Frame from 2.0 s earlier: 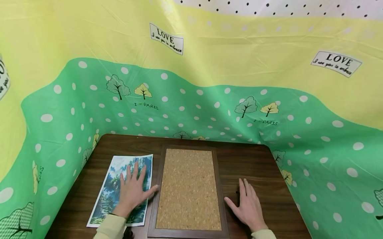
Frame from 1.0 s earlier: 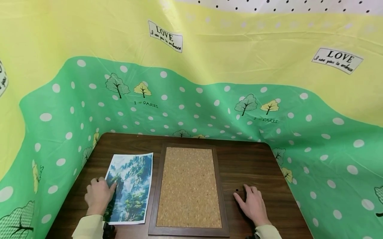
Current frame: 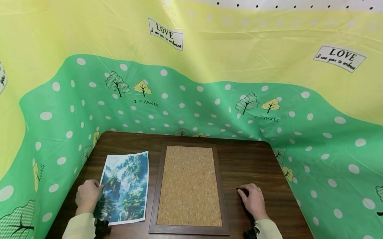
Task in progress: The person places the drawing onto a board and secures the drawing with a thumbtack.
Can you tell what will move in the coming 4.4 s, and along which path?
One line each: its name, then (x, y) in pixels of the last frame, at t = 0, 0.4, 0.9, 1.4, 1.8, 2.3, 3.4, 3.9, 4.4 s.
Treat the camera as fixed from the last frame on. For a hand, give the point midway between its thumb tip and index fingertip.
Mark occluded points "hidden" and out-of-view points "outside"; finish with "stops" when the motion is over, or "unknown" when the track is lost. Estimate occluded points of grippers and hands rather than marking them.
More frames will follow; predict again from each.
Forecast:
landscape drawing on paper: (122, 186) (120, 186) (117, 183) (119, 182) (129, 180) (154, 183) (184, 184) (190, 183) (190, 182)
small black thumbtack: (238, 189) (237, 189) (237, 189) (238, 189) (238, 188) (236, 186) (231, 181) (225, 176) (208, 168)
left hand: (105, 189) (101, 188) (97, 188) (100, 187) (112, 184) (136, 184) (169, 181) (175, 180) (175, 180)
right hand: (246, 190) (245, 190) (244, 190) (244, 190) (245, 190) (243, 187) (238, 183) (232, 177) (214, 169)

